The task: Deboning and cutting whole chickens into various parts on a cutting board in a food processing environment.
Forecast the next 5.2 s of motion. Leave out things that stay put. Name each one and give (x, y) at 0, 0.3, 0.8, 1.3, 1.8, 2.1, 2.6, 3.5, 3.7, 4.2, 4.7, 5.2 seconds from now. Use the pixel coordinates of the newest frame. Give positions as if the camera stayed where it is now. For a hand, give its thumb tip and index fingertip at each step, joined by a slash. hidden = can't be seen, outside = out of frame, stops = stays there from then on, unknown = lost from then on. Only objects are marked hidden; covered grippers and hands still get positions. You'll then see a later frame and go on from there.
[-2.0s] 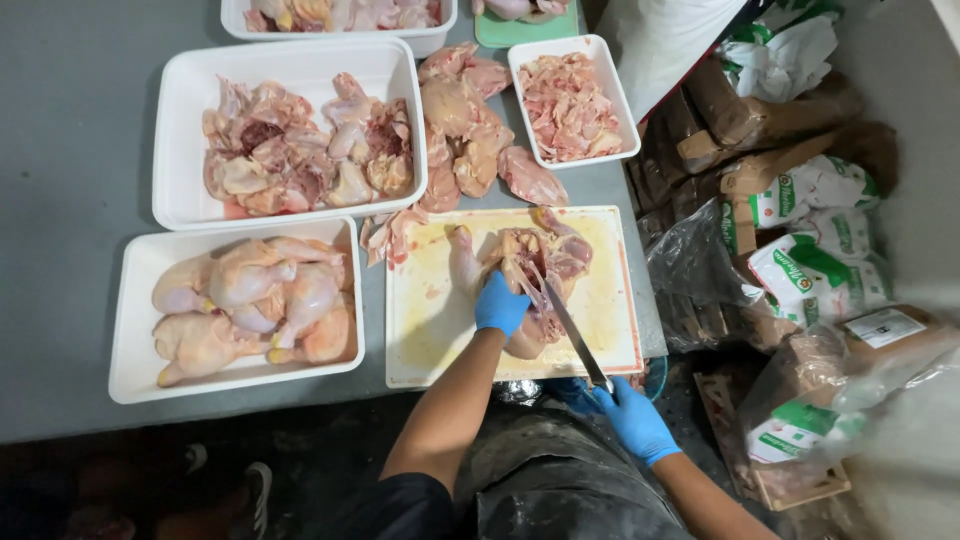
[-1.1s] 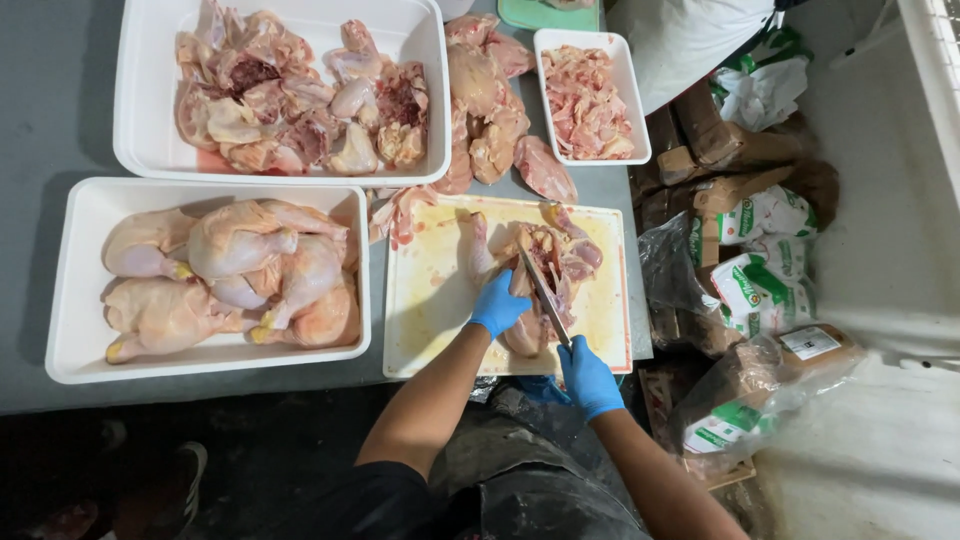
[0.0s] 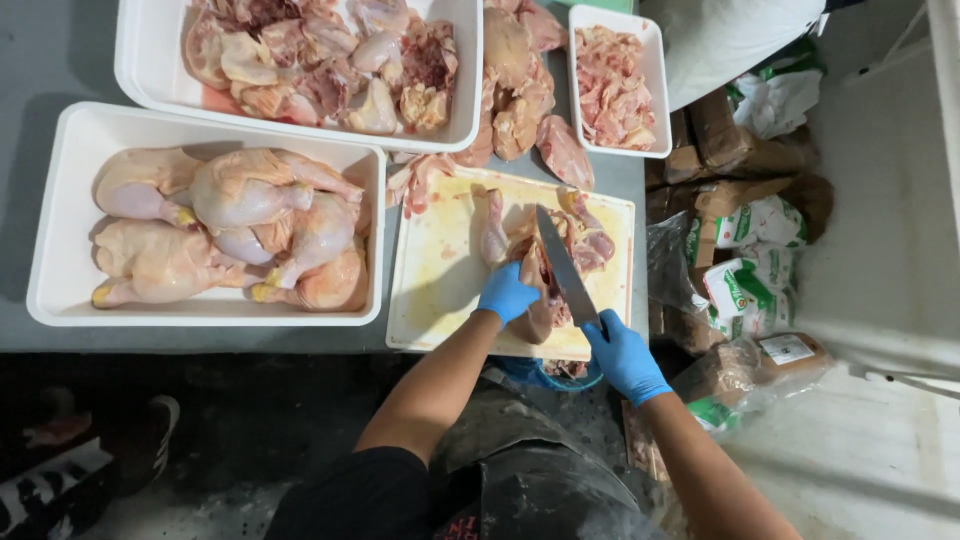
large kitchen knife: (567, 276) (583, 357) (546, 288) (553, 304) (551, 298) (562, 334) (563, 345) (567, 363) (560, 339) (563, 337) (569, 362) (552, 378)
chicken carcass with legs: (546, 255) (544, 263) (540, 264) (545, 262) (543, 259) (537, 269) (534, 265) (531, 267) (530, 265) (541, 265) stops
chicken breast fillet: hidden hidden hidden hidden hidden hidden hidden (485, 320) (481, 327) (491, 331) (457, 326) (413, 317)
left hand: (537, 293)/(528, 277) (528, 300)/(529, 284) (521, 299)/(520, 285) (519, 298)/(522, 285) (519, 298)/(518, 283) (513, 310)/(512, 293) (500, 305)/(496, 283) (468, 317)/(480, 301) (459, 320)/(470, 309) (508, 342)/(511, 310) (498, 357)/(494, 338) (451, 335)/(447, 315)
right hand: (581, 328)/(592, 334) (607, 405)/(620, 410) (559, 330)/(566, 331) (572, 350)/(579, 351) (565, 336)/(573, 340) (586, 376)/(593, 375) (590, 394)/(595, 395) (597, 408)/(603, 409) (581, 374)/(584, 371) (593, 373)/(596, 370) (609, 405)/(612, 405) (580, 415)/(582, 415)

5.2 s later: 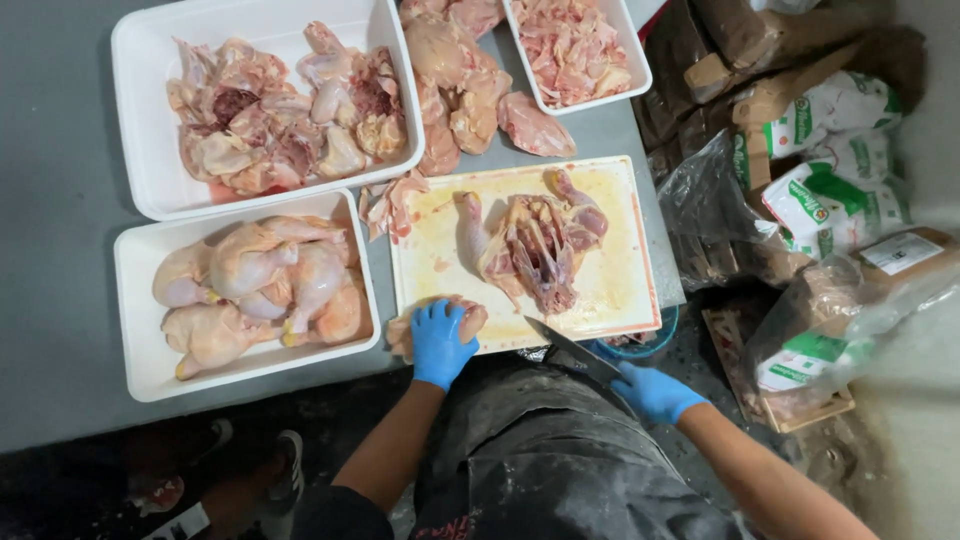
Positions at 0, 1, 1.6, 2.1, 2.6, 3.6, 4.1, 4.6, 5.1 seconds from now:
large kitchen knife: (578, 353) (622, 370) (636, 332) (583, 292) (566, 242) (574, 302) (589, 358) (544, 301) (610, 337)
chicken carcass with legs: (537, 245) (547, 230) (564, 264) (581, 250) (569, 245) (564, 255) stops
chicken breast fillet: (438, 322) (461, 112) stops
bony chicken rib piece: hidden hidden hidden hidden hidden hidden (509, 265) (490, 280) (421, 254)
left hand: (467, 333)/(458, 316) (572, 252)/(558, 240) (529, 248)/(525, 250) (549, 264)/(533, 264) (539, 268)/(523, 261) (525, 289)/(512, 276) (499, 261)/(494, 262) (472, 281)/(465, 284) (520, 253)/(492, 228)
right hand: (611, 384)/(619, 383) (619, 416)/(619, 430) (654, 383)/(656, 382) (587, 329)/(592, 332) (587, 275)/(600, 282) (591, 335)/(601, 335) (619, 415)/(633, 427) (569, 349)/(567, 340) (619, 391)/(619, 401)

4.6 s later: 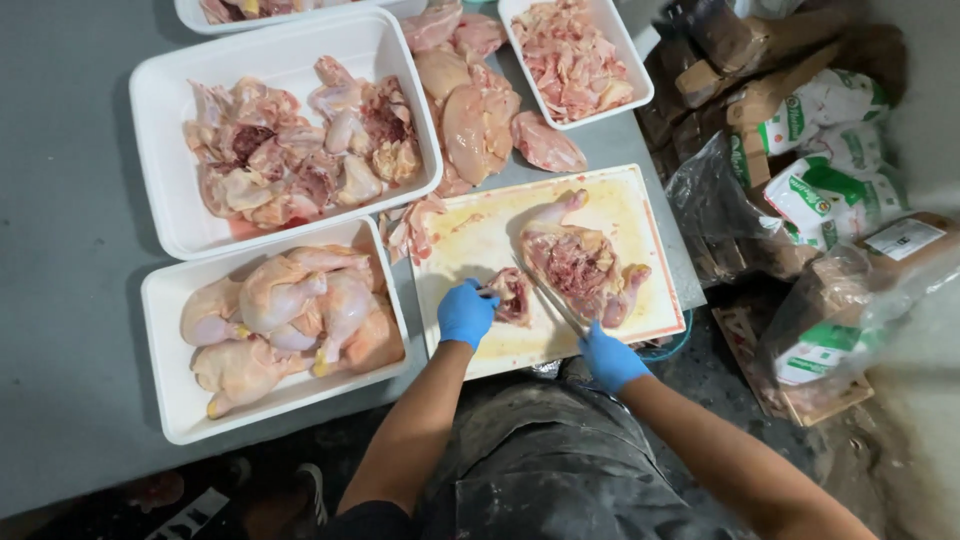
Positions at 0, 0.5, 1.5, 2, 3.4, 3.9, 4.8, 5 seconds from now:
large kitchen knife: (562, 312) (635, 343) (671, 290) (641, 264) (572, 271) (626, 316) (626, 306) (613, 308)
chicken carcass with legs: (578, 266) (578, 266) (568, 242) (571, 247) hidden hidden hidden hidden
bony chicken rib piece: (509, 295) (441, 273) stops
chicken leg quarter: hidden hidden hidden hidden (540, 263) (553, 278) (525, 246) (519, 240)
left hand: (492, 298)/(485, 301) (541, 267)/(511, 244) (582, 299)/(572, 242) (565, 270)/(558, 265) (544, 272)/(532, 271) (557, 286)/(554, 274) (539, 286)/(539, 278) (538, 291)/(537, 278)
right hand: (592, 358)/(588, 349) (650, 396)/(650, 406) (707, 334)/(698, 328) (687, 300)/(693, 298) (600, 292)/(609, 294) (652, 345)/(659, 341) (651, 354)/(652, 348) (639, 353)/(641, 346)

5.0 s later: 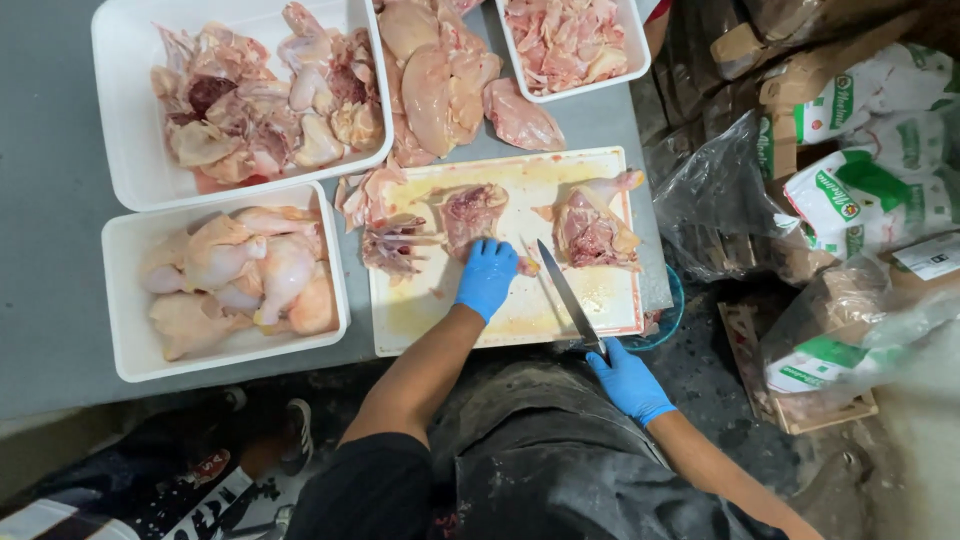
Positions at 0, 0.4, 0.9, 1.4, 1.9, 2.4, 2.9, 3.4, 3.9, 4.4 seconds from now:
large kitchen knife: (571, 301) (560, 284) (545, 277) (570, 337) (562, 329) (585, 287) (584, 289) (571, 273) (575, 301) (566, 284)
chicken leg quarter: (475, 220) (470, 238) (465, 240) (452, 227) stops
chicken leg quarter: (594, 225) (594, 225) (594, 225) (594, 225) (586, 250) (523, 274) (514, 286) (526, 294) (521, 294) (508, 307)
left hand: (507, 271)/(507, 257) (529, 265)/(518, 261) (521, 267)/(514, 265) (582, 191)/(562, 174) (589, 217)/(593, 205) (549, 238)/(551, 222) (534, 259)/(533, 251) (539, 267)/(541, 258) (531, 254)/(528, 244) (514, 273)/(511, 262)
right hand: (587, 353)/(596, 344) (571, 334)/(583, 336) (556, 330)/(567, 328) (586, 388)/(595, 392) (580, 367)/(586, 369) (601, 331)/(608, 331) (599, 337)/(610, 339) (582, 330)/(594, 329) (586, 354)/(596, 354) (595, 330)/(602, 329)

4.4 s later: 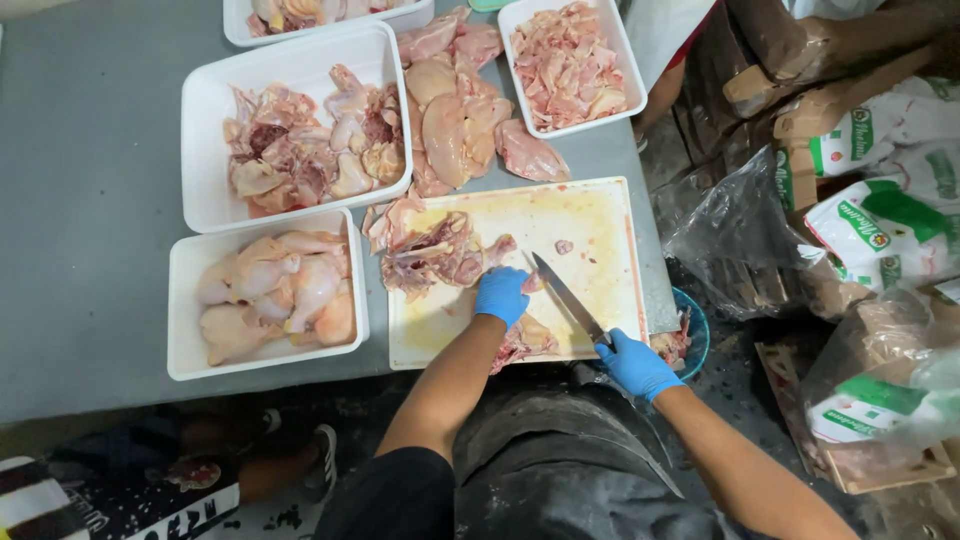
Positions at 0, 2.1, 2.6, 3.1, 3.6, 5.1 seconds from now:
large kitchen knife: (571, 301) hidden hidden (567, 330) (660, 363) (677, 346)
bony chicken rib piece: (410, 268) (410, 268) (410, 268) (410, 268) (410, 268) (485, 229)
chicken leg quarter: (461, 252) (422, 212) outside outside stops
chicken leg quarter: (519, 327) (463, 210) outside outside stops
small chicken knuckle: (539, 262) (539, 262) (539, 262) (539, 262) (553, 245) hidden
left hand: (526, 295)/(523, 284) (439, 156)/(425, 158) outside (457, 237)/(461, 221) (553, 264)/(571, 252) (466, 224)/(459, 222)

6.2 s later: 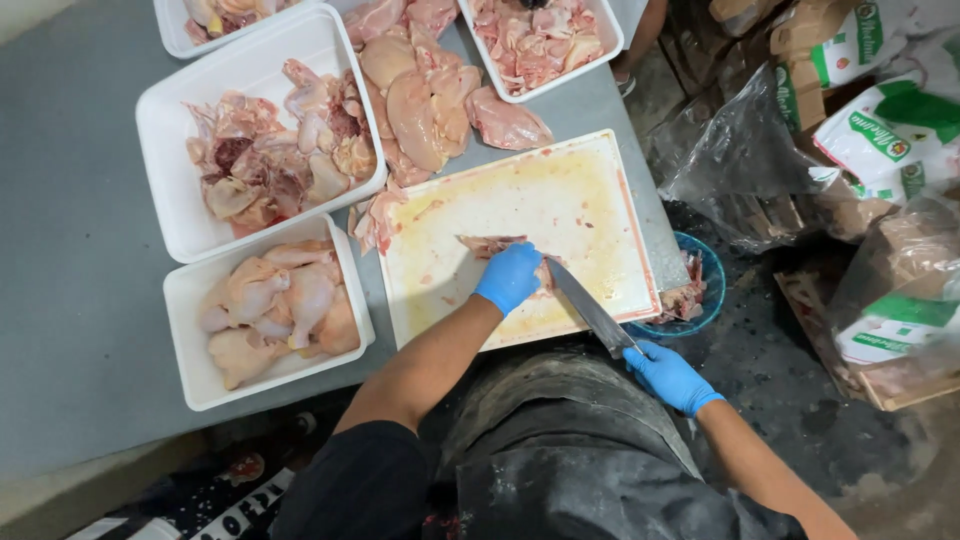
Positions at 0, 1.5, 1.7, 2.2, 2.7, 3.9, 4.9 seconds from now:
large kitchen knife: (594, 312) (584, 303) (553, 300) (635, 327) (654, 306) (588, 283) (594, 307)
bony chicken rib piece: (510, 261) (545, 267) (538, 269) (538, 269) (532, 276) (537, 284) (546, 280)
small chicken meat scrap: hidden (555, 252) (550, 210) hidden hidden hidden hidden
left hand: (534, 275)/(532, 264) (545, 259)/(541, 254) (542, 218)/(538, 213) (536, 203)/(540, 178) (547, 280)/(558, 234) (556, 264)/(555, 245) (573, 259)/(570, 255)
right hand: (623, 348)/(626, 363) (599, 322)/(603, 348) (582, 330)/(589, 353) (651, 364)/(654, 390) (666, 353)/(656, 366) (598, 312)/(601, 337) (609, 328)/(619, 356)

